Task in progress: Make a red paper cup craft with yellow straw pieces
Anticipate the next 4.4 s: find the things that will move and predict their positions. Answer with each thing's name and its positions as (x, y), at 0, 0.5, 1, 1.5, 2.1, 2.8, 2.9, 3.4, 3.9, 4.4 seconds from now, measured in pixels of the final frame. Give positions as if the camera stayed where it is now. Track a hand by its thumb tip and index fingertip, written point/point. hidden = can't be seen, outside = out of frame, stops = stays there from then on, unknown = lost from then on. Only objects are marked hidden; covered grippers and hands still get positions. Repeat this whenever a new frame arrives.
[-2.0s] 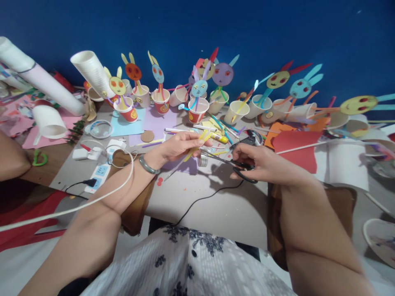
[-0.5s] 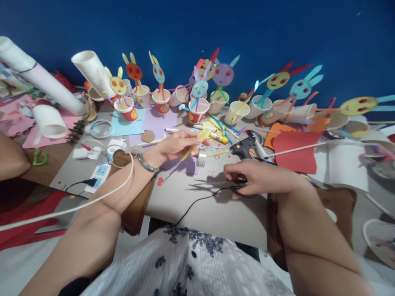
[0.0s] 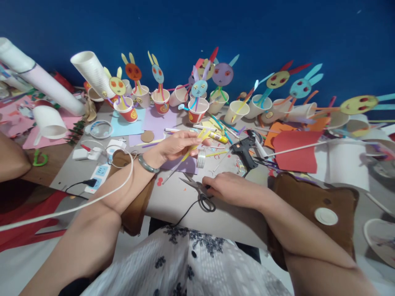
short yellow straw piece: (217, 153) (217, 153) hidden hidden (214, 154) (211, 155) (211, 155) (213, 159) (215, 163) (213, 164)
left hand: (207, 140)/(209, 144) (206, 142)/(209, 146) (210, 147)/(210, 150) (210, 147)/(210, 151) (208, 143)/(210, 147) stops
right hand: (209, 188)/(209, 190) (210, 158)/(212, 154) (212, 151)/(215, 153) (212, 151)/(216, 153) (220, 146)/(223, 150) (208, 142)/(208, 147) (212, 142)/(213, 146) (215, 148)/(217, 152) (221, 148)/(221, 151) (216, 158)/(217, 161)

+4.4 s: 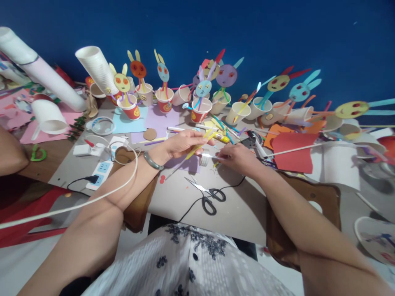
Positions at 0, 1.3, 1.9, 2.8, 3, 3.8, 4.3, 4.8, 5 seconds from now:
stick with yellow straw pieces: (199, 145) (199, 144) (198, 144) (199, 144) (199, 144) (201, 145) (212, 148) stops
clear tape roll: (204, 159) (205, 158) (205, 157) (205, 158) (205, 159) (212, 146) (225, 145) (230, 146) (235, 142)
left hand: (212, 141)/(213, 145) (212, 141)/(213, 145) (212, 140)/(212, 144) (212, 138)/(213, 143) (213, 139)/(213, 143) (215, 139)/(214, 144) (222, 148)/(218, 156) (227, 153)/(224, 161) (225, 151)/(223, 159)
right hand: (218, 157)/(218, 160) (223, 142)/(223, 145) (214, 144)/(213, 147) (204, 161)/(209, 152) (203, 158)/(206, 153) (223, 140)/(224, 146) (234, 135)/(234, 141) (242, 128)/(243, 135) (246, 124)/(248, 133)

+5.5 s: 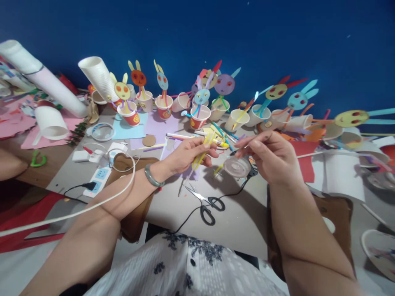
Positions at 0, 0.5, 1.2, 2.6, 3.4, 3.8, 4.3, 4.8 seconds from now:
stick with yellow straw pieces: (203, 152) (205, 156) (203, 156) (203, 158) (202, 155) (202, 154) (203, 155) (207, 160)
clear tape roll: (236, 167) (219, 172) (217, 172) (216, 170) (208, 165) (207, 165) (213, 164) (216, 167)
left hand: (215, 143)/(215, 147) (218, 151)/(221, 153) (215, 152)/(219, 153) (219, 152)/(214, 155) (215, 148)/(211, 152) (215, 148)/(214, 149) (215, 148)/(215, 151) (220, 157)/(219, 160)
right hand: (250, 142)/(253, 147) (225, 158)/(227, 163) (225, 160)/(225, 163) (225, 159)/(227, 162) (223, 161)/(224, 163) (223, 161)/(223, 164) (226, 155)/(227, 160) (227, 152)/(229, 156)

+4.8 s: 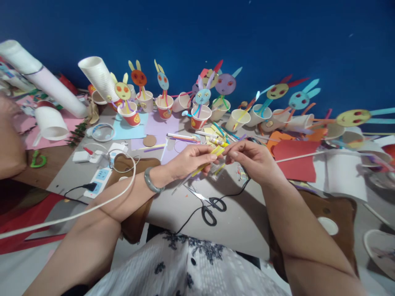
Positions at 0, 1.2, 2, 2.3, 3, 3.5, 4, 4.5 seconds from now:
stick with yellow straw pieces: (208, 160) (205, 173) (203, 169) (203, 169) (202, 164) (203, 161) (201, 158) (201, 158)
clear tape roll: (217, 168) (209, 157) (207, 155) (208, 154) hidden hidden hidden (233, 159)
left hand: (222, 157)/(221, 160) (221, 169)/(219, 175) (218, 164)/(218, 169) (219, 165)/(217, 169) (218, 158)/(215, 162) (215, 155)/(220, 160) (215, 149)/(209, 153) (217, 148)/(207, 150)
right hand: (229, 152)/(230, 156) (217, 154)/(218, 155) (221, 163)/(216, 166) (220, 163)/(216, 163) (228, 163)/(216, 160) (236, 153)/(216, 150) (233, 152)/(212, 146) (228, 155)/(219, 147)

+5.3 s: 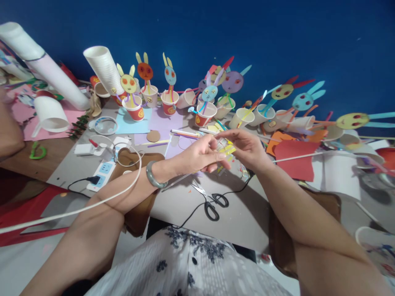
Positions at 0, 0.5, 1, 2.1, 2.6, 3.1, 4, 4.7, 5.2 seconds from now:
stick with yellow straw pieces: (216, 157) (222, 168) (222, 165) (214, 150) (211, 143) (210, 142) (210, 145) (209, 143) (206, 140)
clear tape roll: (223, 144) (230, 153) hidden (234, 151) (236, 146) (242, 145) (244, 144) (247, 142) (243, 143)
left hand: (230, 154)/(213, 147) (238, 169)/(217, 158) (239, 166)/(218, 157) (230, 143)/(225, 138) (228, 135)/(224, 138) (225, 133)/(221, 141) (225, 135)/(225, 136) (224, 133)/(222, 138) (219, 133)/(216, 136)
right hand: (223, 146)/(218, 137) (230, 145)/(223, 145) (220, 159)/(221, 159) (220, 159)/(227, 152) (229, 148)/(228, 149) (233, 142)/(230, 146) (234, 138)/(231, 143) (237, 139)/(234, 143) (226, 147)/(240, 150)

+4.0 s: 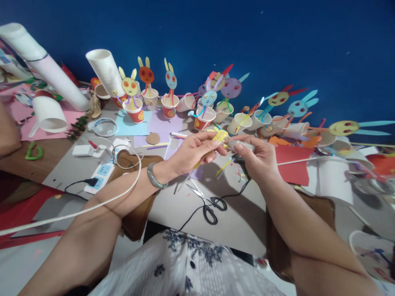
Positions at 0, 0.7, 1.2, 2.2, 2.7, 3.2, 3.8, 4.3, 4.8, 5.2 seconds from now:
stick with yellow straw pieces: (210, 149) (209, 146) (205, 144) (207, 147) (212, 149) (214, 148) (212, 148) (214, 152) (211, 145) (205, 139)
clear tape roll: (243, 148) (245, 147) (241, 147) (215, 132) (209, 120) (204, 118) (218, 132) (216, 132) (221, 134) (223, 136)
left hand: (225, 139)/(224, 140) (224, 138)/(221, 142) (218, 137)/(215, 140) (217, 149)/(216, 151) (221, 149)/(221, 155) (223, 150)/(220, 159) (222, 143)/(220, 155) (227, 145)/(224, 162) (222, 137)/(220, 153) (214, 129)/(211, 131)
right hand: (232, 143)/(229, 147) (236, 143)/(233, 147) (225, 151)/(238, 154) (208, 135)/(211, 129) (205, 123)/(207, 121) (201, 129)/(207, 126) (220, 131)/(220, 126) (213, 129)/(212, 126) (216, 130)/(220, 132) (217, 130)/(220, 136)

